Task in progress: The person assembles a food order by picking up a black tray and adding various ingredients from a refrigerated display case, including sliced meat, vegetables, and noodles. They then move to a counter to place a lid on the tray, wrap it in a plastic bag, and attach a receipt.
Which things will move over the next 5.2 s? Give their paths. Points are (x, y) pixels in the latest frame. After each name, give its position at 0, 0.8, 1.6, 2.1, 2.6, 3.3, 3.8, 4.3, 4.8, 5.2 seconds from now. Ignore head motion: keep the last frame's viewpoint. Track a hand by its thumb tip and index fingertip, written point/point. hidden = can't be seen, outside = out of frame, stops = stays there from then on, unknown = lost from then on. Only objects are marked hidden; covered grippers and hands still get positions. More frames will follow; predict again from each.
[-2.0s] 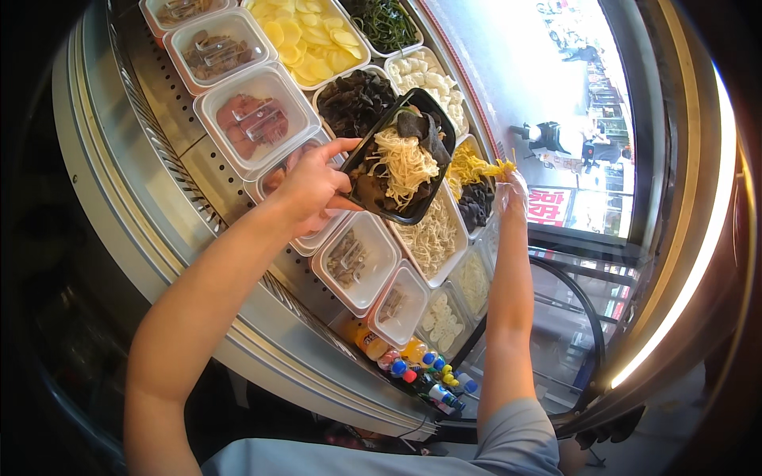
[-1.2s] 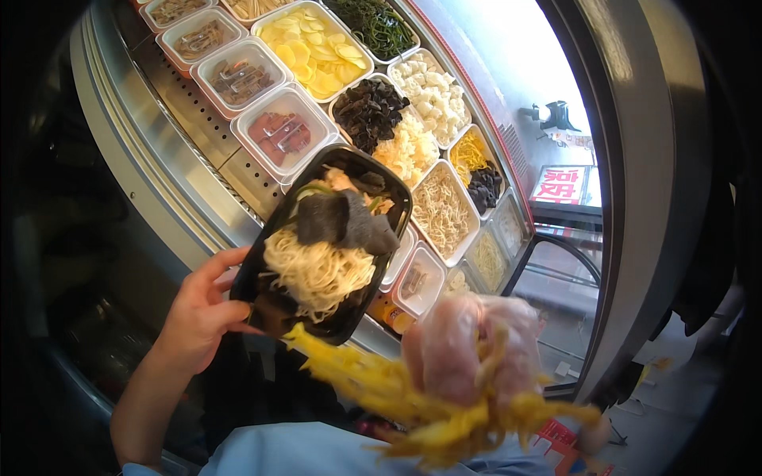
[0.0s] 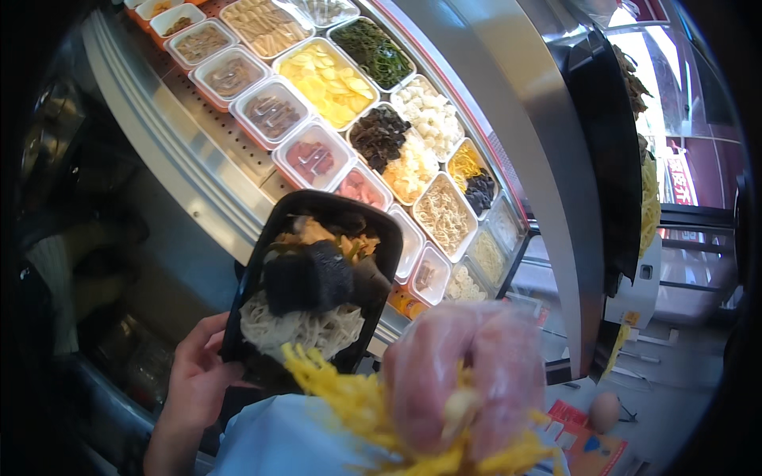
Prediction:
black food tray with noodles: (312, 289) (248, 318) (229, 325) (236, 322) (245, 294) (237, 295) stops
handful of yellow strips: (411, 428) hidden hidden hidden (353, 349) (275, 373) (283, 379) (303, 333) (302, 344) (288, 375)
left hand: (238, 372)/(235, 314) (185, 408)/(172, 342) (171, 413)/(155, 350) (174, 409)/(163, 345) (201, 368)/(196, 305) stops

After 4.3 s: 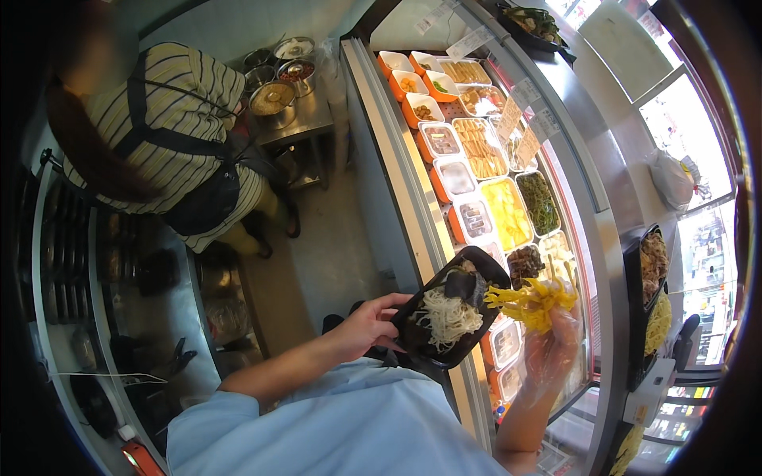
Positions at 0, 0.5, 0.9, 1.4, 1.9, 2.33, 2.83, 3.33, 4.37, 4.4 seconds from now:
black food tray with noodles: (451, 307) (451, 305) (453, 305) (433, 318) (446, 320) (450, 320) (452, 320) (450, 319) (443, 294) (442, 291)
handful of yellow strips: (532, 301) (536, 300) (537, 301) (513, 401) (530, 391) (531, 391) (536, 390) (542, 385) (535, 283) (531, 277)
left hand: (395, 335)/(415, 301) (395, 331)/(415, 300) (395, 331)/(414, 298) (362, 349)/(385, 309) (374, 349)/(396, 309) (380, 349)/(402, 309) (383, 347)/(403, 307) (379, 345)/(401, 307) (384, 334)/(398, 295) (383, 332)/(394, 293)
right hand: (556, 314)/(556, 279) (560, 311)/(558, 279) (560, 311)/(557, 276) (567, 433)/(555, 412) (586, 435)/(575, 416) (588, 436)/(579, 416) (590, 436)/(583, 414) (594, 430)/(591, 406) (562, 289)/(550, 248) (558, 282)/(545, 241)

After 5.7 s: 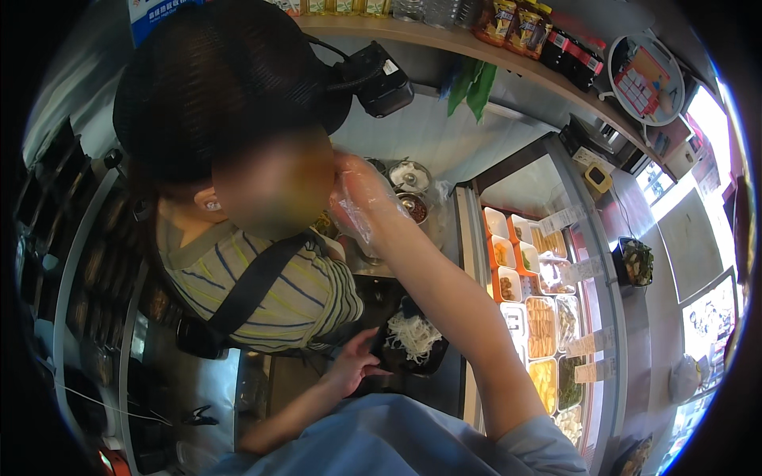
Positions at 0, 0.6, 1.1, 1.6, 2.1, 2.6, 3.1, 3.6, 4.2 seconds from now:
black food tray with noodles: (416, 333) (413, 329) (414, 321) (422, 323) (405, 362) (438, 385) (465, 431) (500, 474) (501, 467)
handful of yellow strips: hidden hidden (359, 181) (456, 264) (475, 387) (505, 413) outside outside outside
left hand: (374, 362)/(377, 331) (371, 360)/(374, 329) (371, 357)/(374, 325) (374, 358)/(380, 325) (341, 387)/(351, 353) (372, 384)/(394, 360) (413, 430)/(434, 408) outside/(475, 466) outside/(477, 460)
right hand: (325, 152)/(308, 148) (312, 156)/(302, 148) (374, 167)/(365, 159) (480, 263)/(474, 245) (500, 399)/(493, 382) (531, 437)/(521, 420) outside outside outside/(577, 470)

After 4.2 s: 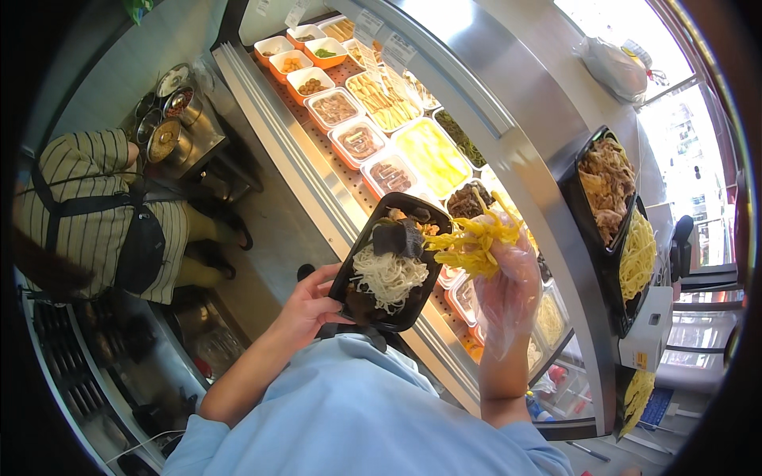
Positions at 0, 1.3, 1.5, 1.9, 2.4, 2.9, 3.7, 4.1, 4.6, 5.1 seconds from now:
black food tray with noodles: (391, 262) (351, 246) (356, 249) (368, 254) (379, 260) (379, 264) (377, 255) (389, 252) (395, 251) (381, 247)
handful of yellow strips: (476, 242) (412, 232) (419, 237) (444, 250) (469, 272) (468, 284) (498, 268) (548, 243) (534, 233) (534, 233)
left hand: (339, 307)/(348, 268) (294, 274)/(314, 244) (298, 277)/(318, 246) (311, 282)/(329, 251) (320, 283)/(339, 253) (321, 285)/(340, 256) (323, 285)/(336, 251) (347, 295)/(346, 265) (356, 292)/(352, 263) (343, 290)/(338, 261)
right hand: (503, 244)/(489, 211) (449, 241)/(442, 213) (453, 247)/(447, 218) (473, 264)/(470, 234) (494, 285)/(495, 256) (492, 296)/(494, 271) (523, 280)/(521, 268) (561, 244)/(562, 241) (548, 245)/(547, 247) (513, 245)/(514, 243)

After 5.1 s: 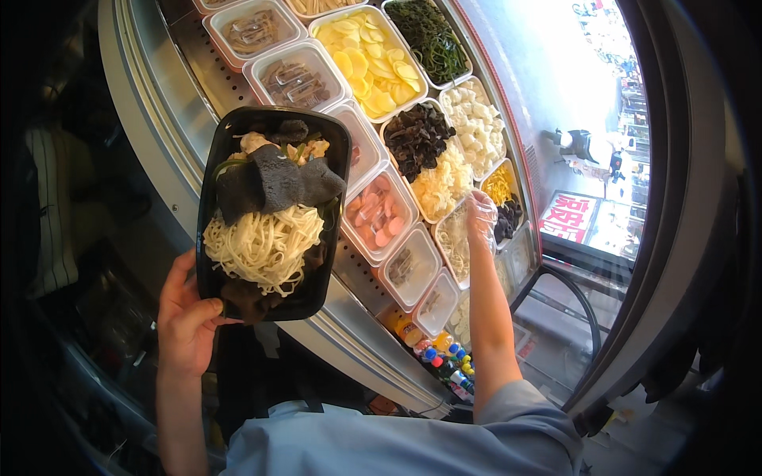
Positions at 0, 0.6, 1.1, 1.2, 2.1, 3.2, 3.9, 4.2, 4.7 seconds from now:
black food tray with noodles: (273, 214) (256, 222) (291, 216) (292, 215) (295, 219) (351, 244) (340, 245) (344, 241) (320, 231)
large clump of white fungus: hidden hidden hidden (453, 184) (462, 183) (407, 210) (394, 200) (398, 198) (367, 181)
left hand: (211, 307)/(201, 246) (201, 311)/(193, 252) (228, 300)/(222, 242) (230, 300)/(225, 240) (231, 300)/(227, 241) (284, 300)/(296, 250) (273, 300)/(286, 251) (269, 297)/(281, 247) (253, 295)/(257, 242)
right hand: (469, 196)/(470, 193) (440, 177)/(446, 168) (461, 191)/(462, 181) (453, 195)/(455, 180) (470, 183)/(468, 176) (419, 212)/(403, 187) (411, 214)/(401, 175) (469, 184)/(471, 166) (447, 188)/(449, 184)

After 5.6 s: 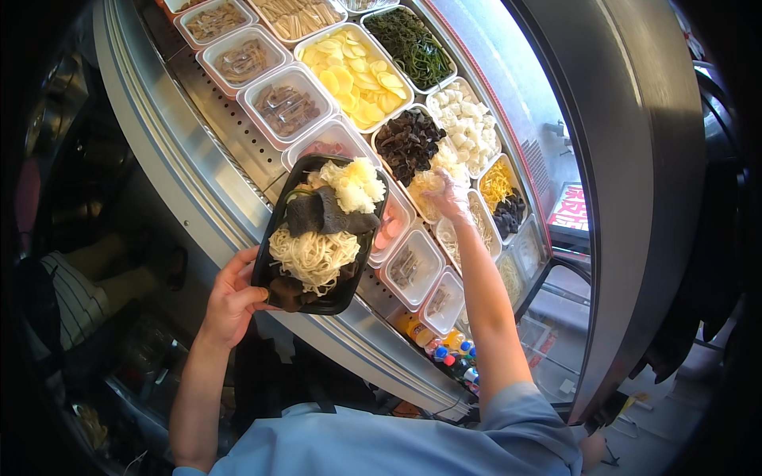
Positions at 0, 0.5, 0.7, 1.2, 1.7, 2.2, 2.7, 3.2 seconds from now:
black food tray with noodles: (320, 234) (325, 239) (319, 238) (343, 246) (294, 253) (203, 190) (75, 74) hidden
large clump of white fungus: (358, 186) (367, 190) (358, 190) (338, 177) (307, 159) (258, 129) outside hidden
small clump of white fungus: hidden (439, 179) (444, 175) (350, 193) (285, 199) (193, 99) hidden hidden
left hand: (261, 294)/(264, 248) (262, 299)/(263, 253) (264, 300)/(266, 254) (282, 304)/(290, 255) (226, 333)/(233, 269) (101, 259)/(125, 191) unknown
right hand: (433, 190)/(441, 174) (422, 182)/(427, 170) (439, 179)/(442, 176) (380, 224)/(363, 188) (361, 211)/(340, 185) (305, 298)/(316, 270) (299, 214)/(305, 197) (255, 172)/(266, 148)

